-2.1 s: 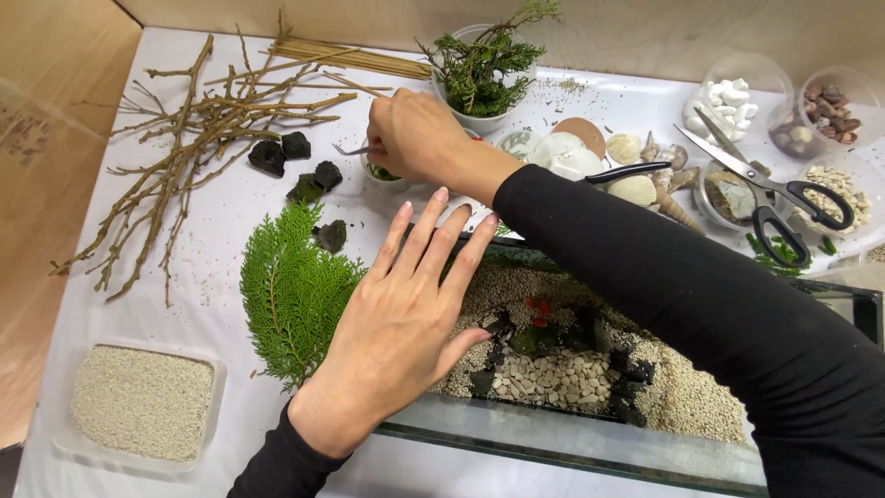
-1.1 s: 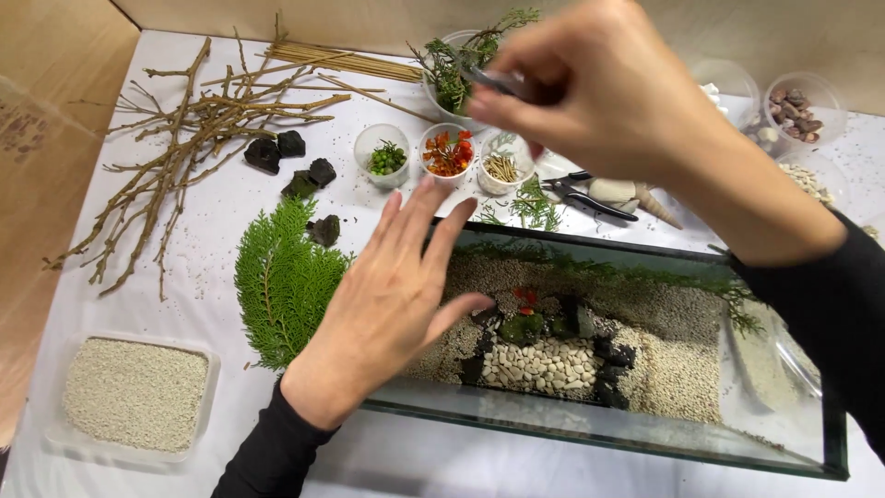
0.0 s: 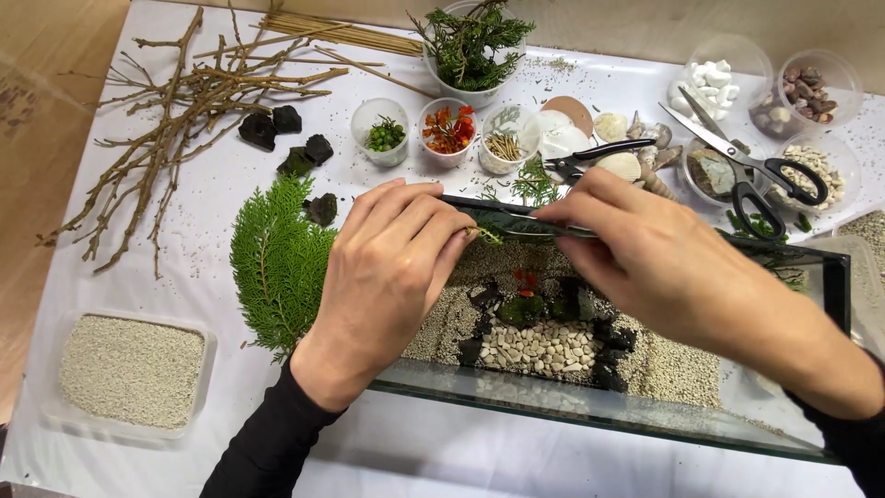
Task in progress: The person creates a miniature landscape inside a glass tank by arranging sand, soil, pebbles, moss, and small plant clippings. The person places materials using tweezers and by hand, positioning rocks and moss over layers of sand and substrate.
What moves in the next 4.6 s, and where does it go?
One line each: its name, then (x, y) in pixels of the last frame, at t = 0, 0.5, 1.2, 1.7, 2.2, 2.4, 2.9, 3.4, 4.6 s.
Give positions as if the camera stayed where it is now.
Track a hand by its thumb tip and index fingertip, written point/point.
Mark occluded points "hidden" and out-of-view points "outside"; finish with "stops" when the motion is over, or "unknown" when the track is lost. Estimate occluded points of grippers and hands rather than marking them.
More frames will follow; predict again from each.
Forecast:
curved metal tweezers: (550, 227) (516, 233) (506, 231) (507, 233) hidden hidden hidden hidden hidden
small green plant sprig: (485, 234) (487, 240) (492, 228) (496, 231) (473, 269) hidden hidden hidden hidden
left hand: (468, 230)/(466, 226) (472, 234)/(466, 225) (477, 239)/(472, 224) (466, 231)/(467, 228) (421, 248)/(399, 240) (424, 279)/(414, 253) (414, 271)/(398, 279) (427, 267)/(402, 271) (400, 286)/(392, 277)
right hand: (564, 246)/(536, 215) (544, 240)/(517, 222) (536, 235)/(520, 229) (543, 240)/(523, 220) (514, 278)/(501, 276) (500, 283)/(495, 293) (482, 278)/(484, 285) (475, 272)/(466, 275) (470, 273)/(468, 289)

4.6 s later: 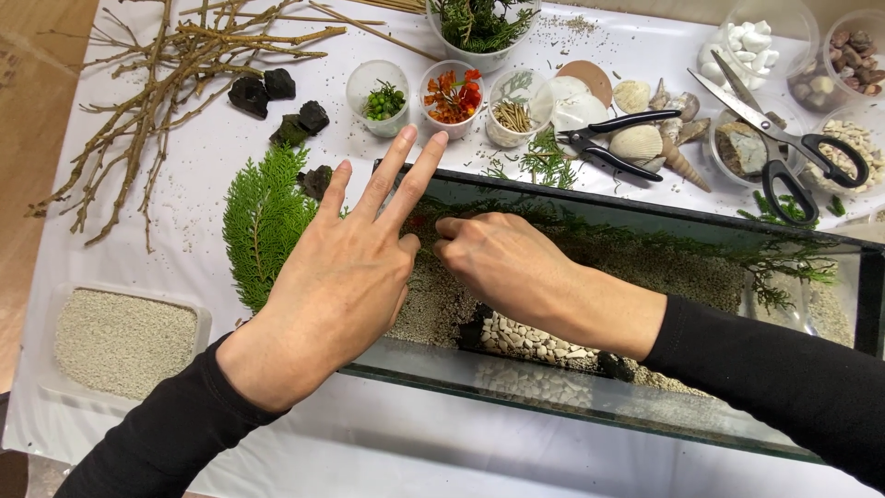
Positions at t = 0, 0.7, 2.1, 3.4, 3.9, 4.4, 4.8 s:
left hand: (397, 262)/(388, 253) (396, 263)/(388, 263) (371, 179)/(359, 142) (383, 200)/(379, 145) stops
right hand: (472, 250)/(470, 267) (469, 252)/(468, 269) (506, 96)/(494, 87) (388, 53)/(407, 74) (393, 41)/(410, 63) (398, 51)/(412, 71) (392, 74)/(414, 72)

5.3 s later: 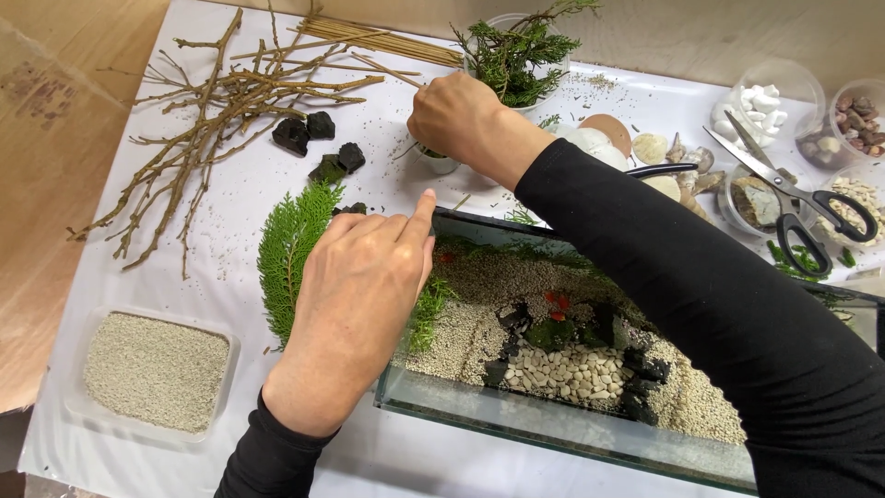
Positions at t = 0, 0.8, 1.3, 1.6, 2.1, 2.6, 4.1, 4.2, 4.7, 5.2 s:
curved metal tweezers: (407, 149) (454, 36) (605, 120) (643, 164) (592, 232) (605, 234) (597, 259) (603, 252) (631, 206) (598, 250)
light green leafy sprig: hidden (448, 119) (486, 193) (508, 202) (515, 258) (538, 237) (562, 254) (569, 248) (546, 219) (553, 238)
left hand: (426, 239)/(429, 195) (423, 238)/(426, 195) (454, 241)/(441, 184) (527, 271)/(506, 227) (515, 255)/(515, 239) (523, 273)/(505, 262) (517, 262)/(507, 258) (519, 265)/(512, 259) (511, 248)/(502, 248) (506, 245)/(504, 244)
right hand: (426, 119)/(455, 131) (482, 76)/(486, 88) (540, 161)/(545, 158) (583, 211)/(577, 200) (526, 264)/(521, 248) (537, 258)/(545, 261) (530, 272)/(534, 263) (535, 267)/(539, 258) (592, 252)/(597, 168) (589, 260)/(575, 237)

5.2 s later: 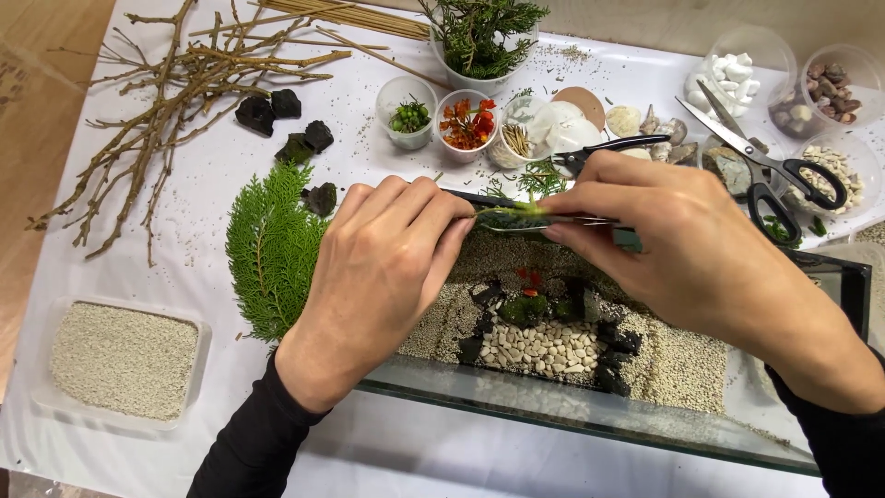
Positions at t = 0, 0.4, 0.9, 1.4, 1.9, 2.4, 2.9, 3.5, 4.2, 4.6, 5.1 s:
curved metal tweezers: (560, 221) (528, 219) (518, 219) (513, 227) (512, 230) (515, 228) (519, 225) (524, 226) hidden hidden hidden
light green leafy sprig: (514, 210) (512, 216) (509, 216) (506, 226) (508, 230) (511, 227) (512, 224) (511, 224) (498, 249) (451, 318) (431, 312)
left hand: (468, 220)/(465, 218) (466, 222)/(464, 215) (467, 223)/(464, 212) (466, 221)/(457, 220) (464, 222)/(455, 221) (465, 222)/(457, 222) (464, 229)/(453, 201) (436, 204)/(433, 190) (427, 209)/(433, 190) stops
right hand: (551, 232)/(537, 209) (552, 219)/(532, 203) (547, 223)/(536, 210) (544, 233)/(528, 215) (544, 231)/(528, 216) (544, 233)/(531, 216) (545, 233)/(540, 219) (546, 233)/(545, 224) (524, 274)/(522, 256) (467, 325)/(487, 326) (477, 314)/(479, 317)

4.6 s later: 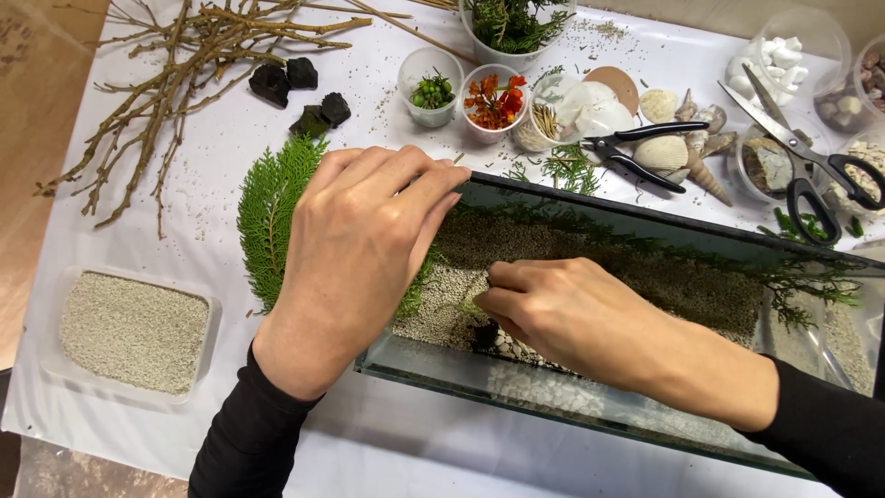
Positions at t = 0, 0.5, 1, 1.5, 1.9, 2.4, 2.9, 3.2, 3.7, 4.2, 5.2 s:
light green leafy sprig: (469, 306) (443, 295) (430, 287) stops
right hand: (486, 314)/(506, 315) (494, 302)/(497, 306) (485, 297)/(480, 300) (487, 296)/(477, 297) (483, 296)/(476, 298) (475, 299)/(471, 299) (475, 296)/(473, 301) (477, 295)/(474, 303) stops

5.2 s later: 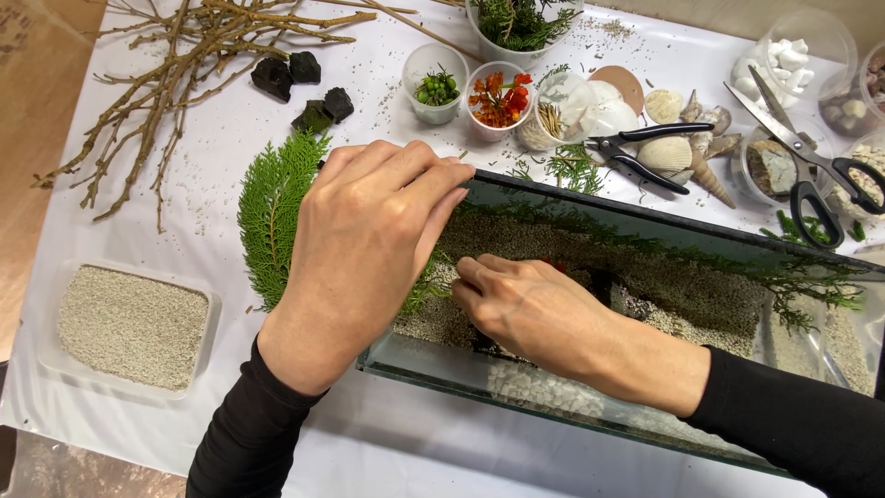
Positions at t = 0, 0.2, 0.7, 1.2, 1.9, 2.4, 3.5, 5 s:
curved metal tweezers: hidden hidden hidden hidden hidden hidden (581, 70) (422, 50)
left hand: (458, 186)/(464, 173) (458, 185)/(464, 173) (457, 187)/(464, 174) (459, 187)/(465, 175) (460, 187)/(467, 174) (460, 190)/(468, 163) (436, 183)/(432, 141) (438, 179)/(436, 145)
right hand: (482, 292)/(484, 301) (483, 293)/(483, 301) (482, 294)/(482, 302) (483, 293)/(482, 303) (482, 295)/(484, 301) (514, 290)/(533, 299) (585, 74)/(592, 72) (439, 65)/(459, 28)

